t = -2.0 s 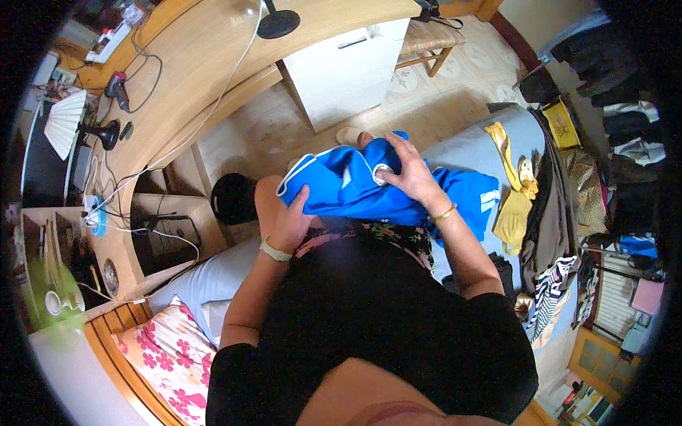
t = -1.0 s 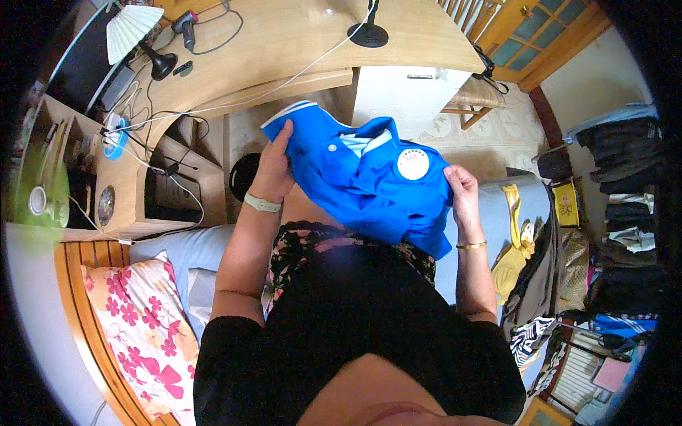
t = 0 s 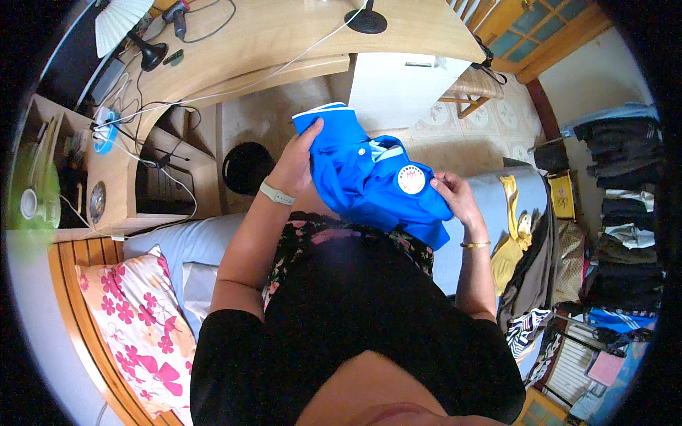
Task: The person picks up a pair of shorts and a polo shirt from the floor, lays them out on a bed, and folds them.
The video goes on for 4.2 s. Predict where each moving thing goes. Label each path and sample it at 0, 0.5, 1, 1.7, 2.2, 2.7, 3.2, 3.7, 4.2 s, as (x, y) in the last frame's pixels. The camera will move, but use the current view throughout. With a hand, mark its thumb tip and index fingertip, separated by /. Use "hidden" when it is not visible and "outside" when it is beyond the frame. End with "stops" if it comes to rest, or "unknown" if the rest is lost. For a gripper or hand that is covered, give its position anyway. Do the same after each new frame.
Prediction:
blue polo shirt with white stripes: (368, 186) (381, 174) (388, 58) (330, 173) (343, 195) (312, 202) (328, 180) (351, 205) (352, 197)
left hand: (319, 120)/(336, 121) (311, 134)/(317, 139) outside (219, 138)/(224, 123) (242, 223)/(239, 196) (236, 242)/(242, 221) (197, 241)/(190, 231) (276, 256)/(254, 220) (272, 247)/(263, 233)
right hand: (432, 184)/(432, 187) (467, 146)/(462, 146) (563, 64)/(555, 58) (468, 164)/(421, 152) (365, 242)/(363, 236) (376, 206)/(366, 200) (468, 164)/(464, 154) (463, 241)/(462, 234) (467, 225)/(463, 213)

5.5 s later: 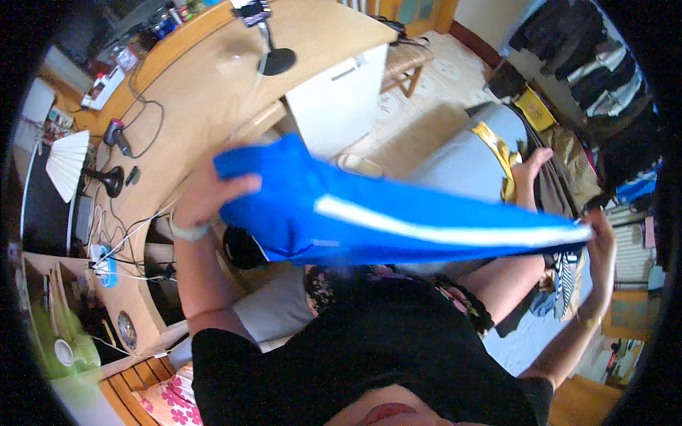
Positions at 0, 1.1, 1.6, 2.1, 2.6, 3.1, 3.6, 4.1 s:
blue polo shirt with white stripes: (368, 218) (445, 227) (455, 204) (392, 232) (398, 229) (395, 231) (421, 240) (423, 246)
left hand: (257, 186)/(254, 154) (305, 291)/(305, 282) (306, 231)/(310, 216) (236, 282)/(235, 279) (250, 285)/(250, 275) (251, 290)/(253, 280) (252, 270)/(253, 261) (254, 266)/(252, 259)
right hand: (585, 236)/(585, 229) (536, 260)/(532, 260) (539, 247)/(531, 245) (440, 304)/(448, 312) (446, 296)/(457, 275) (452, 294)/(450, 292) (537, 265)/(536, 267) (504, 343)/(504, 318)

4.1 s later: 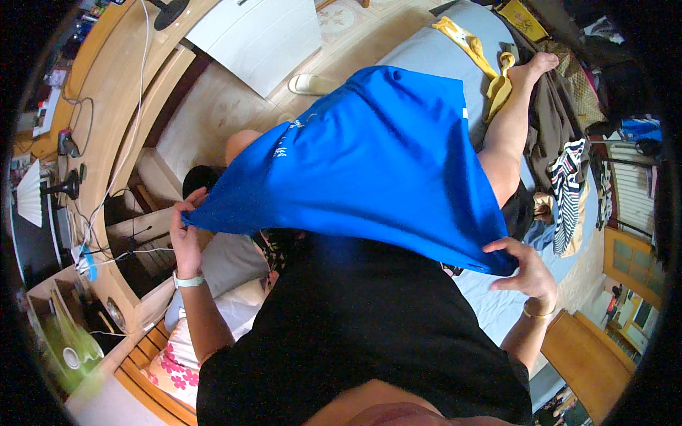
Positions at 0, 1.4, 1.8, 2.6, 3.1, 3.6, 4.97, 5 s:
blue polo shirt with white stripes: (373, 165) (449, 163) (441, 151) (430, 149) (431, 150) (427, 151) (427, 167) (426, 169)
left hand: (198, 215)/(195, 209) (250, 179)/(244, 178) (321, 119)/(323, 123) (309, 153)/(307, 147) (315, 175)/(305, 170) (307, 135)/(305, 116) (393, 78)/(404, 58) (394, 79)/(405, 62)
right hand: (490, 290)/(490, 257) (573, 278)/(569, 272) (550, 237)/(547, 240) (542, 243)/(537, 235) (505, 240)/(501, 246) (524, 228)/(526, 226) (539, 171)/(542, 166) (540, 172)/(543, 166)

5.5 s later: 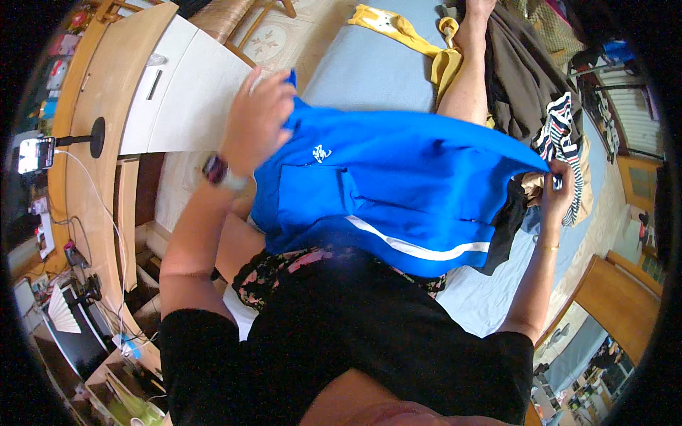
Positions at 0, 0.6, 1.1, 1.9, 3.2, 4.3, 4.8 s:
blue polo shirt with white stripes: (384, 181) (390, 193) (383, 186) (398, 211) (318, 166) (333, 188) (293, 165)
left hand: (287, 127)/(286, 112) (332, 229)/(326, 223) (286, 142)/(276, 133) (487, 157)/(487, 139) (255, 110)/(274, 102) (313, 169)/(290, 124) (251, 151)/(247, 146)
right hand: (550, 175)/(553, 170) (521, 210)/(523, 204) (512, 173)/(510, 173) (471, 258)/(457, 263) (319, 260)/(311, 236) (354, 166)/(352, 148) (333, 165)/(308, 118)

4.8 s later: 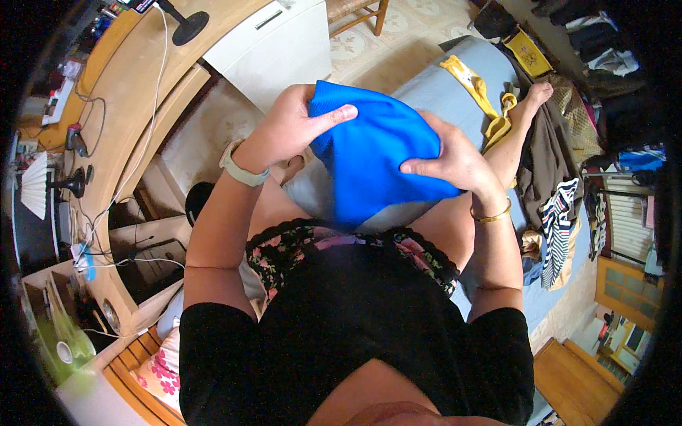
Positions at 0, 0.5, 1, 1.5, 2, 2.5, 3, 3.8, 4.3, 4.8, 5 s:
blue polo shirt with white stripes: (375, 149) (379, 89) (377, 184) (380, 191) (373, 190) stops
left hand: (360, 118)/(346, 114) (307, 75)/(309, 62) (322, 237)/(325, 227) (383, 155)/(375, 125) (357, 135)/(348, 111) (339, 148)/(346, 141) (324, 136)/(337, 138) (324, 135)/(334, 132) (338, 147)/(342, 146) (342, 149)/(338, 128) (353, 152)/(346, 124)
right hand: (407, 164)/(402, 120) (481, 112)/(473, 94) (401, 249)/(400, 242) (403, 146)/(414, 135) (424, 150)/(421, 153) (406, 144)/(405, 137) (421, 136)/(416, 138) (403, 161)/(410, 131) (419, 147)/(419, 141) (428, 144)/(430, 141) (428, 144)/(431, 142)

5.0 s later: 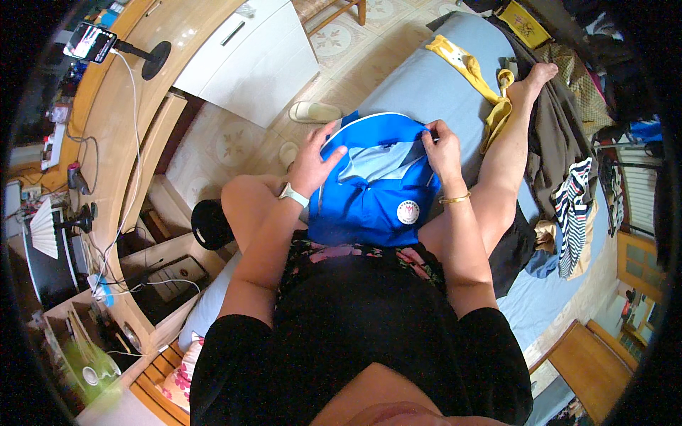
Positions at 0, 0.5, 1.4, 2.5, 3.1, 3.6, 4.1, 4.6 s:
blue polo shirt with white stripes: (371, 190) (370, 188) (368, 187) (369, 187) (376, 183) (377, 185) (379, 177) (381, 169)
left hand: (346, 152)/(335, 124) (353, 147)/(343, 137) (333, 159)/(332, 154) (350, 149)/(356, 143) (344, 140)/(340, 139) (372, 165)/(368, 152) (348, 140)/(331, 128) (347, 124)/(339, 108)
right hand: (425, 133)/(428, 131) (422, 133)/(425, 132) (374, 154)/(381, 147) (356, 135)/(363, 137) (432, 150)/(444, 145) (423, 165)/(427, 156) (434, 142)/(453, 134) (427, 134)/(435, 126)

